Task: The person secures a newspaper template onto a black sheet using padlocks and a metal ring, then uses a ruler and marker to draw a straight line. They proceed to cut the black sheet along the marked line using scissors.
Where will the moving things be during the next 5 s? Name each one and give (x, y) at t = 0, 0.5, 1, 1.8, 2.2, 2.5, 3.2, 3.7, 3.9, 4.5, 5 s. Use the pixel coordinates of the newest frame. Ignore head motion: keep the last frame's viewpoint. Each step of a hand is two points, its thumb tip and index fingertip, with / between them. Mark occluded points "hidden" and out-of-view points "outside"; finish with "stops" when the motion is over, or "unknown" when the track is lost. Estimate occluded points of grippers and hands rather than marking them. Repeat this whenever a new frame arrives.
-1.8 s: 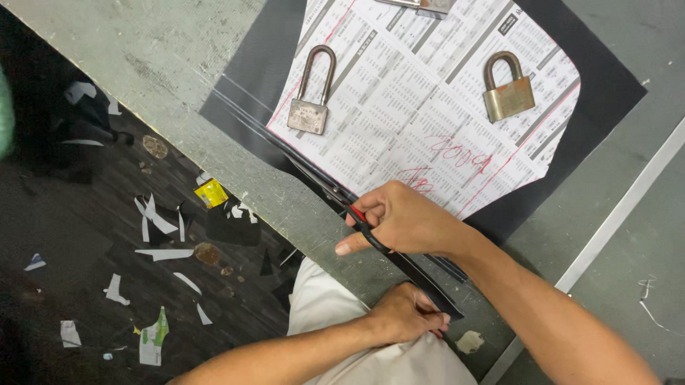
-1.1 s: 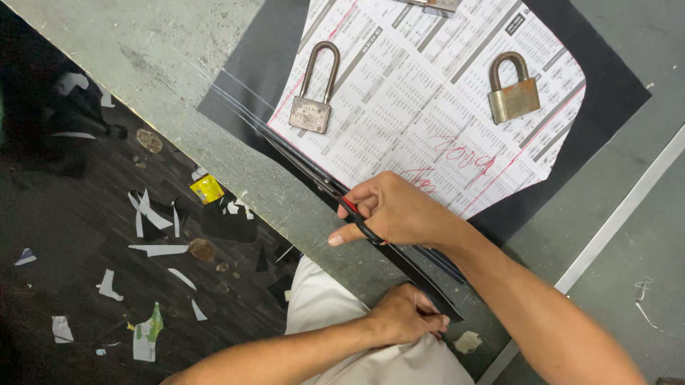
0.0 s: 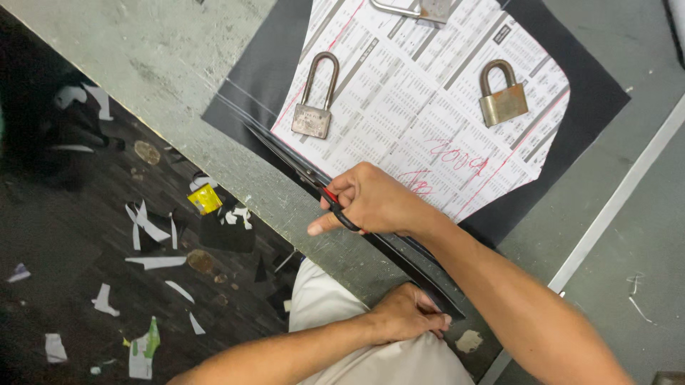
scissors with red and black handles: (310, 178) (574, 245) (451, 311) (421, 303) (346, 330) (357, 325) (361, 321) (362, 320) (362, 320) (363, 309) (372, 299)
black sheet with newspaper template: (417, 94) (417, 94) (404, 109) (426, 114) (444, 110) (457, 124) (507, 138) stops
narrow black strip with white backing: (394, 257) (257, 211) hidden hidden (294, 171) stops
left hand: (447, 321)/(445, 324) (224, 248)/(208, 239) (441, 257)/(485, 201) (434, 233)/(467, 224) (432, 253)/(481, 222) (430, 261)/(479, 226) (429, 263)/(476, 228) (426, 264)/(475, 228) (424, 264)/(473, 228) (426, 264)/(473, 230) (431, 263)/(472, 230)
right hand: (315, 236)/(331, 217) (521, 280)/(523, 262) (412, 320)/(422, 310) (384, 310)/(393, 300) (315, 363)/(326, 348) (322, 356)/(334, 339) (326, 346)/(339, 332) (326, 345)/(338, 332) (325, 344)/(338, 331) (325, 334)/(336, 324) (333, 320)/(345, 309)

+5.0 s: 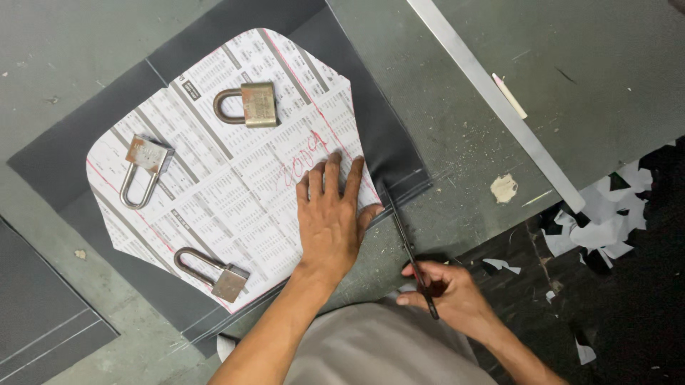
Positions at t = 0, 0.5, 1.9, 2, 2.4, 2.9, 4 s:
scissors with red and black handles: (408, 249) (411, 248) (398, 226) (396, 221) (393, 219) (389, 215) (379, 191)
left hand: (378, 208)/(358, 157) (369, 199)/(359, 157) (370, 197)/(361, 158) (371, 197)/(361, 158) (352, 158)/(345, 117) (354, 173)/(350, 101) (353, 172)/(347, 98)
right hand: (403, 301)/(406, 278) (403, 299)/(406, 277) (384, 276)/(391, 258) (383, 272)/(390, 256) (378, 270)/(385, 256) (374, 263)/(380, 249) (360, 238)/(364, 233)

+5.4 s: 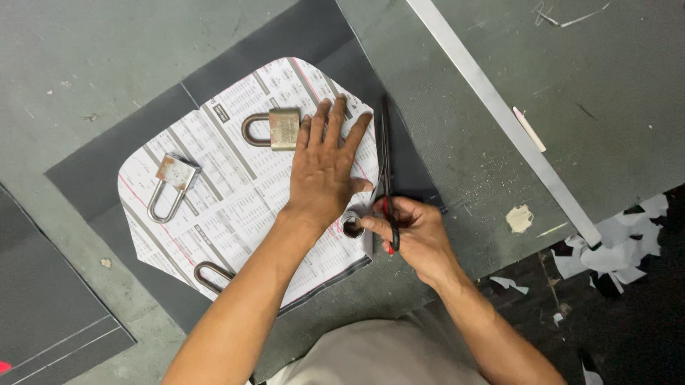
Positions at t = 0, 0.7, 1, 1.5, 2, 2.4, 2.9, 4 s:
scissors with red and black handles: (386, 178) (405, 216) (416, 241) (423, 227) (421, 223) (424, 222) (424, 224) (420, 211)
black sheet with newspaper template: (253, 188) (242, 202) (234, 214) (236, 223) stops
left hand: (370, 192)/(367, 113) (363, 216)/(374, 146) (352, 236)/(358, 173) (356, 200)/(310, 137) (366, 200)/(313, 132) stops
right hand: (367, 222)/(370, 217) (396, 268)/(396, 256) (422, 295)/(423, 274) (430, 280)/(431, 261) (425, 276)/(429, 255) (428, 273)/(432, 253) (426, 275)/(431, 255) (423, 262)/(429, 243)

